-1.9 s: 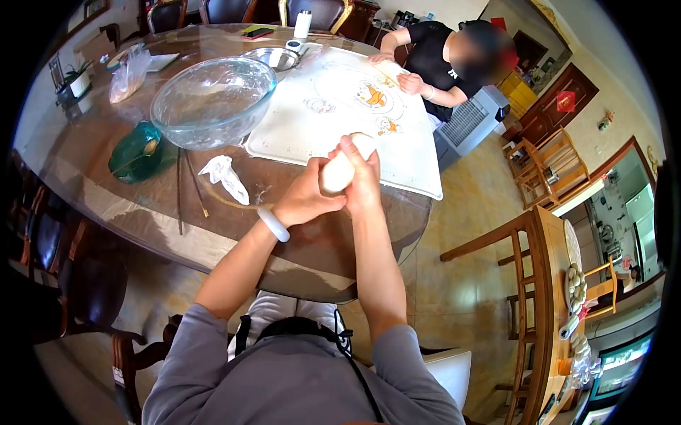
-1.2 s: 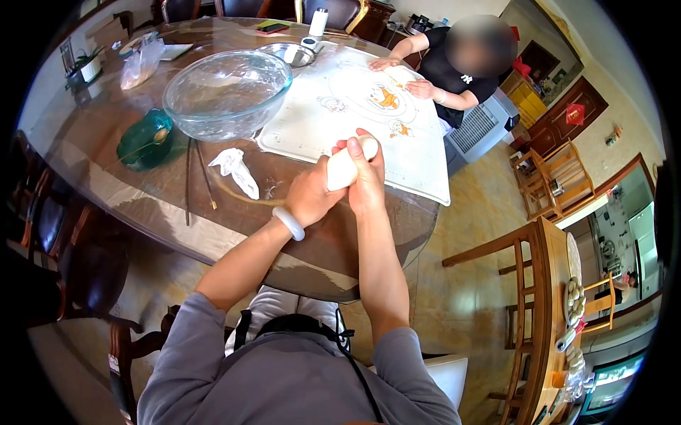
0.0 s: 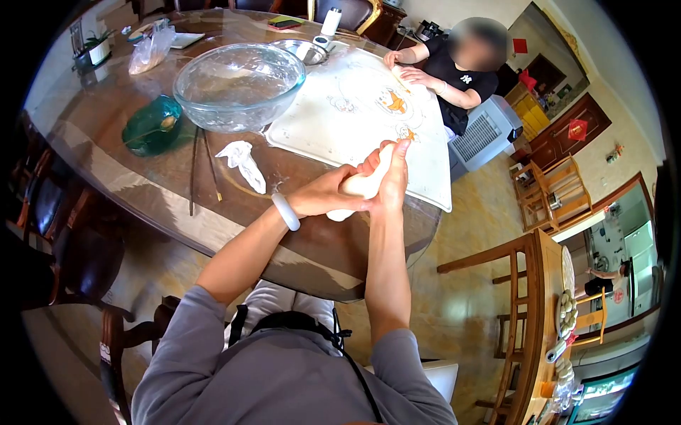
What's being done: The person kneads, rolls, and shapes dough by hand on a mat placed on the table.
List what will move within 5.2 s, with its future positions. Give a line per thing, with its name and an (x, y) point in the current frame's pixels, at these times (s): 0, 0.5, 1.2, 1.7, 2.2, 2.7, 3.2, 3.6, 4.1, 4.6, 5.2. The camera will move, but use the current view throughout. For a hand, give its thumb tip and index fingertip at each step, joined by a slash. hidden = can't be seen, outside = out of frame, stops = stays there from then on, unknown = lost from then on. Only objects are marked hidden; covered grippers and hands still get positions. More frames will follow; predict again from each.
piece of white dough: (367, 183) (352, 169) (362, 155) (359, 135) (357, 154) (367, 136) (354, 158) (366, 144) (350, 156) (357, 146) (373, 141)
left hand: (369, 203)/(364, 180) (362, 184)/(346, 163) (357, 184)/(343, 142) (375, 235)/(366, 223) (372, 233)/(363, 228) (369, 242)/(365, 236) (373, 243)/(366, 238) (370, 246)/(368, 238) (370, 236)/(363, 233) stops
right hand: (410, 141)/(382, 149) (374, 140)/(368, 134) (363, 145)/(378, 124) (358, 121)/(372, 114) (366, 140)/(366, 135) (364, 112)/(377, 107) (370, 146)/(363, 140) (361, 116)/(373, 110) (360, 153)/(364, 138) (357, 121)/(367, 139) (372, 116)/(377, 134)

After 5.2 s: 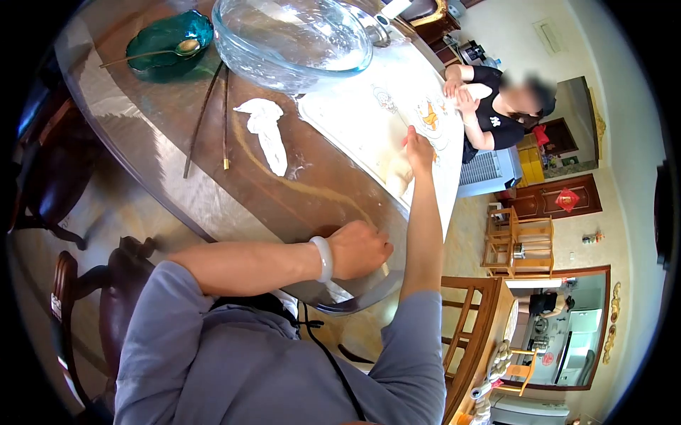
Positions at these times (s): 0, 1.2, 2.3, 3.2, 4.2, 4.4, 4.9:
piece of white dough: (401, 151) (407, 167) (406, 161) (401, 153) (399, 153) (398, 153) (394, 160)
left hand: (374, 259)/(373, 252) (369, 261)/(373, 253) (371, 265)/(373, 258) (370, 270)/(371, 264) (371, 273)/(371, 269) (370, 266)/(370, 259) (373, 270)/(373, 263)
right hand: (412, 127)/(407, 144) (434, 125)/(424, 149) (434, 121)/(416, 136) (406, 115)/(409, 125) (403, 117)/(407, 135) (405, 115)/(407, 134) (403, 131)/(405, 145)

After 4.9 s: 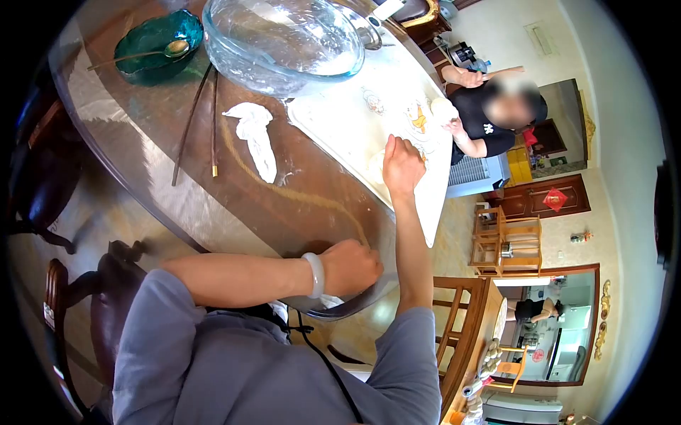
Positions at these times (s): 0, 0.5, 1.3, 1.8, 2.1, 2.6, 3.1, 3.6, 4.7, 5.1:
piece of white dough: (383, 165) (387, 155) (388, 156) (408, 176) (402, 173) (399, 175) (403, 186) (400, 178) (400, 175) (400, 182)
right hand: (393, 136)/(395, 150) (394, 130)/(393, 141) (392, 125)/(391, 143) (432, 175)/(425, 180) (422, 150)/(414, 158) (411, 146)/(417, 161) (438, 152)/(421, 172) (413, 142)/(414, 156) (414, 139)/(415, 153) (427, 151)/(409, 165)

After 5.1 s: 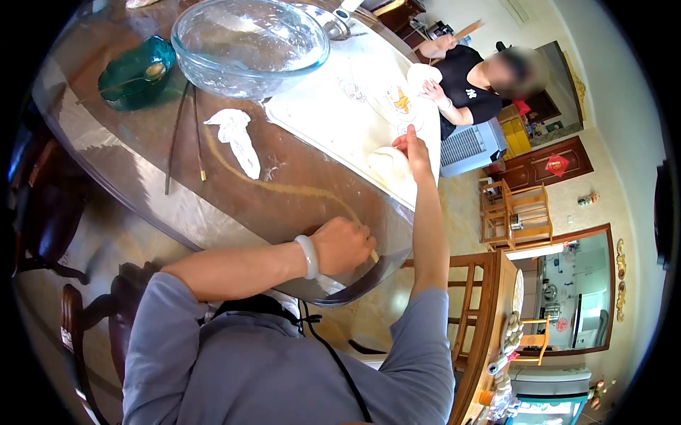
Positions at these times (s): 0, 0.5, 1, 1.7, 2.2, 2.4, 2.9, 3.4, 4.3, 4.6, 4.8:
piece of white dough: (388, 163) (383, 159) (388, 162) (387, 154) (379, 163) (377, 157) (388, 161) (393, 162) (386, 180) (392, 167) (392, 167)
right hand: (410, 128)/(395, 145) (394, 124)/(397, 138) (405, 128)/(392, 145) (397, 120)/(400, 132) (395, 136)/(394, 152) (393, 130)/(396, 143) (397, 122)/(398, 136) (409, 143)/(395, 153) (407, 138)/(402, 150) (397, 127)/(401, 145) (400, 127)/(405, 143)

